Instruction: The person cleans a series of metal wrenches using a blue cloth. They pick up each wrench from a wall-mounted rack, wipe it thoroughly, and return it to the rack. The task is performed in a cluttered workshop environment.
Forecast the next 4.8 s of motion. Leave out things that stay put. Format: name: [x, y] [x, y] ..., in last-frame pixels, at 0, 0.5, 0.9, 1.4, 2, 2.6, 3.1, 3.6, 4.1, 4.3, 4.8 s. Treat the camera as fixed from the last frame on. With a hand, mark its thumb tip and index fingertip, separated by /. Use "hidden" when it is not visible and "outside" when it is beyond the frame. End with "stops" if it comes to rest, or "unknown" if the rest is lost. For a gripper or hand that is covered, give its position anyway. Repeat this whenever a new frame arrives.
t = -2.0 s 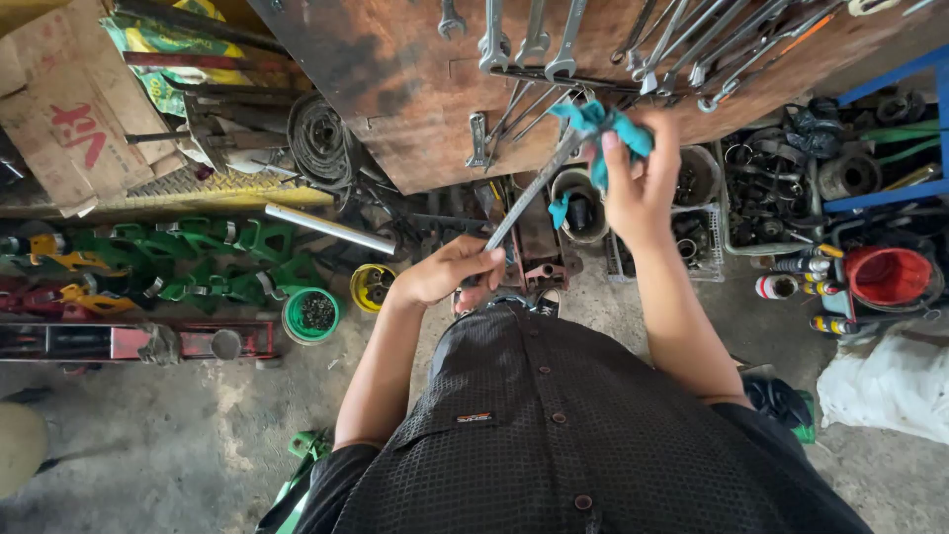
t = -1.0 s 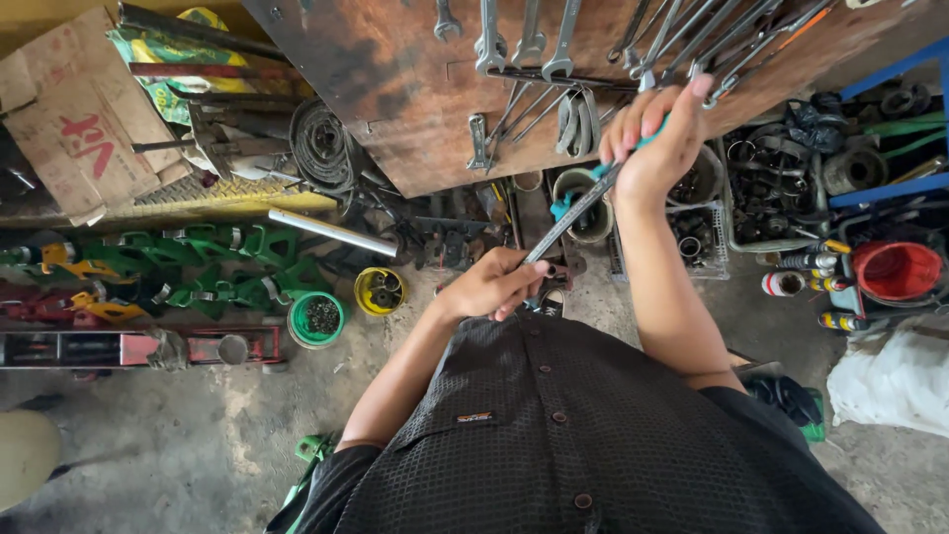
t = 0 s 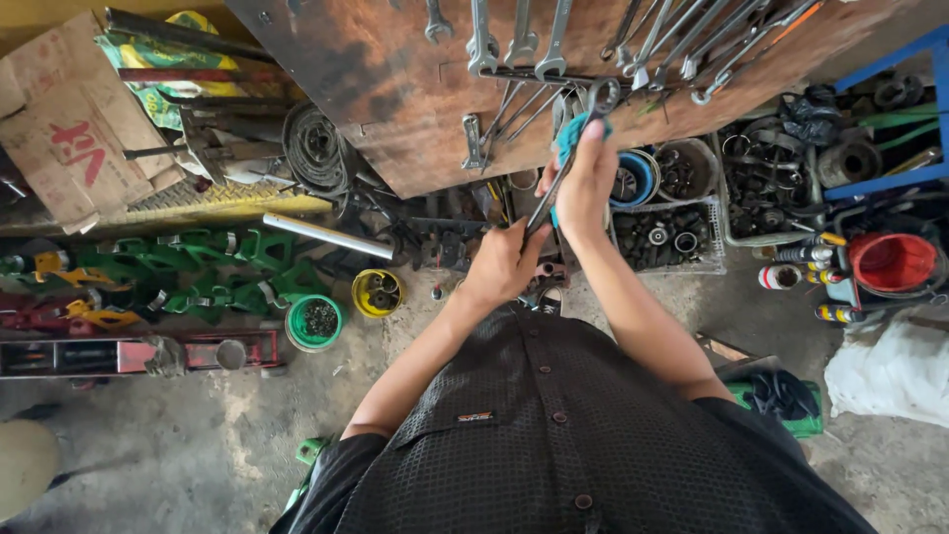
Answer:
blue cloth: [572, 136] [581, 140] [533, 163] [506, 72] [490, 14] outside [481, 104] [542, 223] [555, 230] [561, 224] [590, 171]
dark steel combination wrench: [558, 181] [569, 197] [530, 113] [484, 57] [460, 23] outside outside stops
large silver combination wrench: [480, 30] [480, 30] [480, 30] hidden hidden hidden hidden hidden outside [472, 10] [558, 178]
left hand: [546, 231]/[529, 243] [560, 240]/[549, 256] [521, 205]/[523, 190] [499, 145]/[466, 103] outside outside outside outside outside outside/[481, 2] [567, 187]/[572, 179]
right hand: [599, 126]/[568, 151] [617, 105]/[581, 124] [499, 168]/[519, 157] [482, 74]/[476, 55] [471, 4]/outside outside [483, 89]/[488, 90] [542, 207]/[538, 209] [560, 218]/[557, 219] [569, 212]/[564, 211] [572, 122]/[568, 144]

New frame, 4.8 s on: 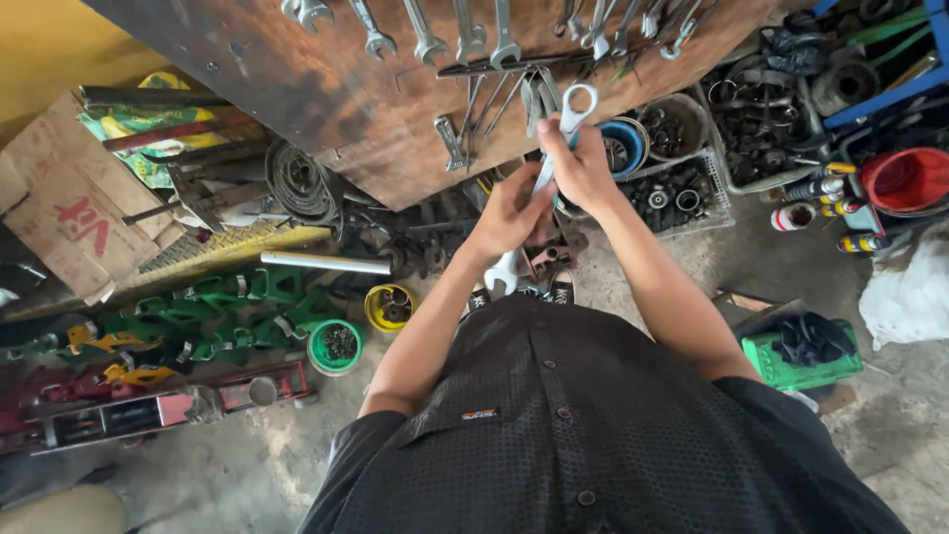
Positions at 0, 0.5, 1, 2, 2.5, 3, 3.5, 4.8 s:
blue cloth: [575, 164] [604, 76] [554, 40] [532, 10] hidden hidden hidden hidden
large silver combination wrench: [543, 181] [548, 143] [536, 142] [520, 115] [510, 99] [515, 108] [524, 125] [521, 128]
left hand: [553, 187]/[558, 177] [531, 215]/[531, 227] [531, 196]/[531, 207] [517, 192]/[515, 203] [507, 201]/[511, 192] [520, 198]/[514, 197] [514, 211]/[516, 212] [510, 224]/[512, 219]
right hand: [546, 122]/[547, 143] [636, 33]/[612, 48] [554, 54]/[546, 38] [545, 20]/[525, 4] [503, 243]/[485, 203] [481, 150]/[461, 128] [505, 139]/[508, 120] [490, 200]/[492, 186]

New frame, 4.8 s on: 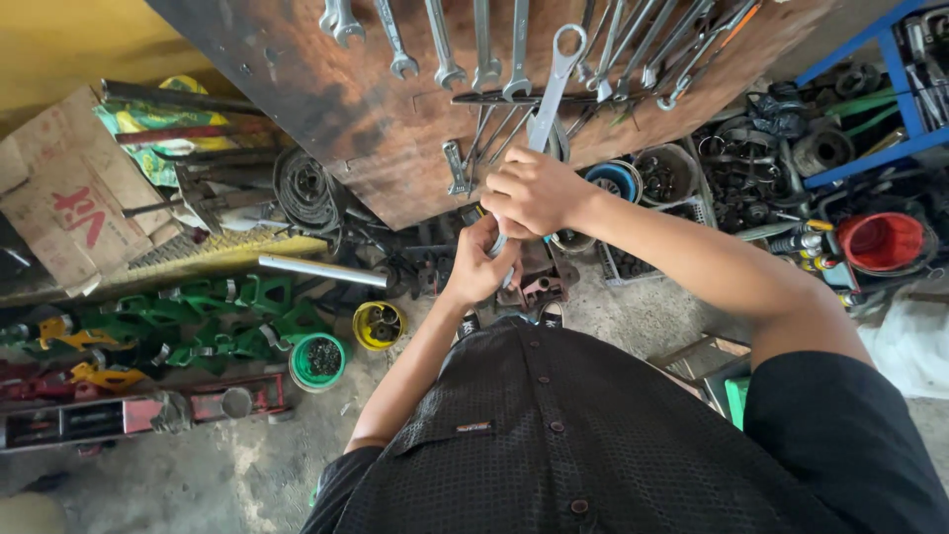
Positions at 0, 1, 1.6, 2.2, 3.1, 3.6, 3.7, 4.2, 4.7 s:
blue cloth: hidden hidden [564, 132] [528, 219] [583, 109] [593, 147] [589, 148] [542, 132] [591, 114]
large silver combination wrench: [535, 148] [551, 165] [540, 194] [510, 200] [557, 190] [548, 192] [546, 190] [543, 189] [554, 194]
left hand: [515, 240]/[518, 236] [519, 242]/[521, 236] [512, 246]/[514, 237] [469, 191]/[501, 214] [541, 245]/[528, 278] [527, 250]/[510, 284] [523, 250]/[504, 285] [533, 251]/[507, 286] [538, 251]/[522, 278]
right hand: [498, 215]/[501, 203] [509, 214]/[511, 204] [576, 125]/[572, 122] [519, 187]/[516, 223] [570, 73]/[565, 102] [566, 90]/[581, 107] [563, 95]/[576, 115] [554, 105]/[526, 98] [584, 89]/[579, 112]

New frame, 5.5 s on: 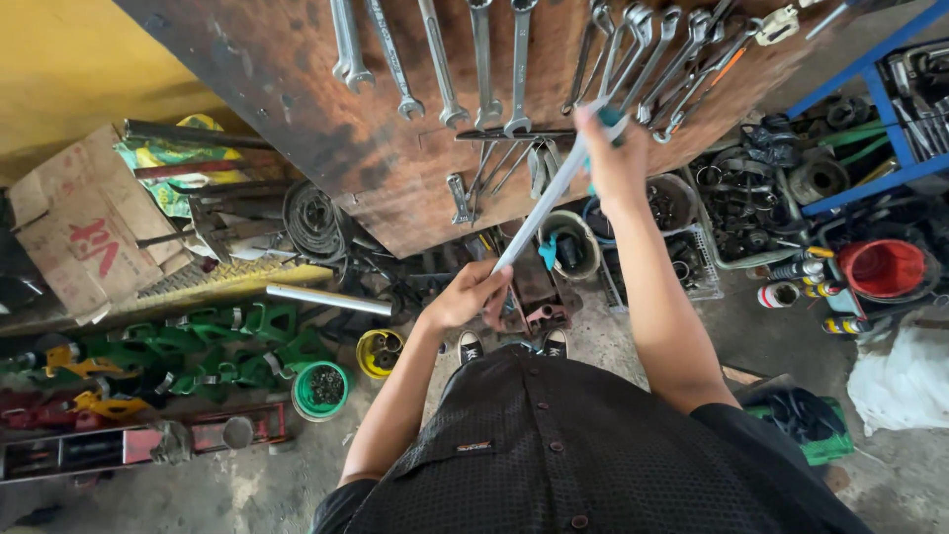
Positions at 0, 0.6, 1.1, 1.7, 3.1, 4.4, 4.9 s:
blue cloth: [605, 126] [561, 158] hidden hidden hidden hidden hidden
large silver combination wrench: [546, 203] [544, 209] [533, 203] [527, 207] [546, 200] [544, 204] [554, 240]
left hand: [509, 273]/[502, 295] [514, 272]/[510, 296] [502, 275]/[502, 299] [503, 269]/[502, 291] [537, 300]/[510, 298] [528, 293]/[504, 296] [515, 252]/[520, 280]
right hand: [574, 119]/[574, 132] [551, 162]/[557, 149] [552, 141]/[539, 144] [539, 157]/[538, 155] [510, 231]/[521, 233] [563, 139]/[574, 139] [508, 270]/[513, 260]

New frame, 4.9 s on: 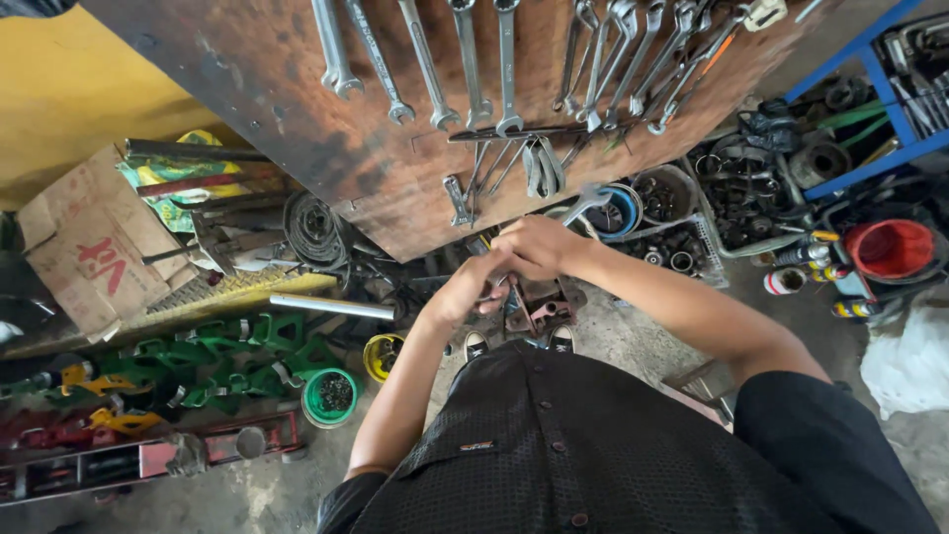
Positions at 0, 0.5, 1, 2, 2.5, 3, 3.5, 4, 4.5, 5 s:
blue cloth: hidden [564, 184] [591, 152] [550, 129] [529, 134] [510, 139] [508, 150] [506, 160] [549, 139] [592, 117]
large silver combination wrench: [546, 234] [553, 216] [549, 214] [529, 214] [520, 195] [510, 209] [495, 188] [512, 206] [527, 214] [548, 221]
left hand: [506, 249]/[514, 276] [543, 270]/[543, 286] [518, 274]/[508, 297] [511, 274]/[511, 299] [506, 287]/[515, 284] [519, 284]/[503, 297] [497, 285]/[499, 282] [516, 289]/[506, 287] [524, 293]/[515, 291] [529, 307]/[521, 310]
right hand: [501, 267]/[506, 257] [582, 117]/[568, 165] [559, 125]/[575, 135] [550, 128]/[542, 124] [491, 276]/[474, 257] [517, 136]/[503, 123] [495, 275]/[464, 265] [514, 181]/[508, 171] [515, 223]/[527, 214] [582, 85]/[580, 121]

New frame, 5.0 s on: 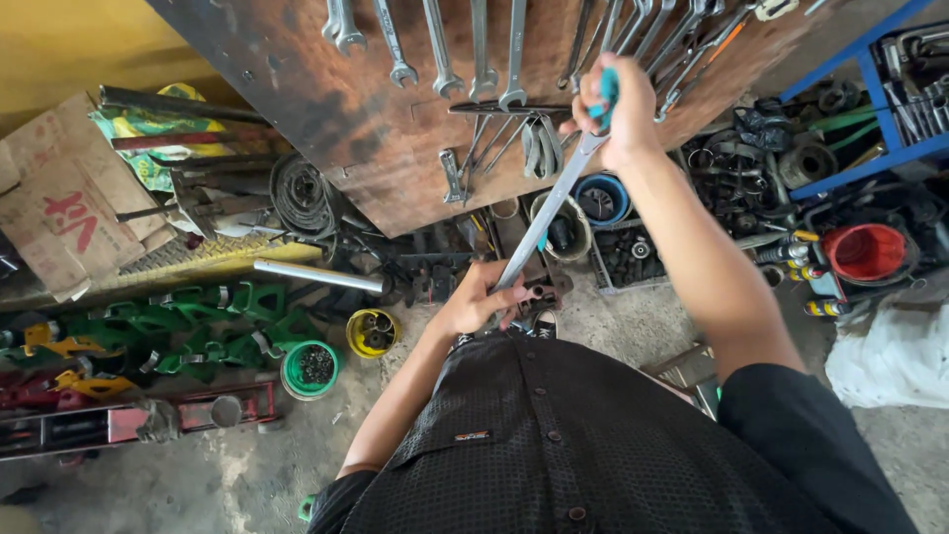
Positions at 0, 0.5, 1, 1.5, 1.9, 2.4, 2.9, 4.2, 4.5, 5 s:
blue cloth: [605, 98] [568, 115] [538, 182] [530, 208] [544, 248] [631, 169] [525, 147] [589, 146] [589, 144] [592, 162]
large silver combination wrench: [552, 205] [551, 167] [542, 149] [522, 194] [535, 251] [516, 206] [520, 216] [524, 194] stops
left hand: [526, 292]/[517, 295] [527, 238]/[520, 263] [532, 214]/[539, 243] [502, 163]/[460, 113] [492, 243]/[471, 223] [497, 253]/[490, 270] [515, 255]/[520, 284] [487, 250]/[477, 253] [484, 248]/[475, 248] [483, 248]/[470, 249]
right hand: [597, 63]/[592, 101] [592, 90]/[570, 96] [551, 167]/[526, 170] [527, 192]/[520, 211] [530, 243]/[539, 266] [651, 161]/[611, 169] [535, 160]/[528, 133] [582, 144]/[590, 118] [579, 154]/[588, 127] [597, 155]/[593, 143]

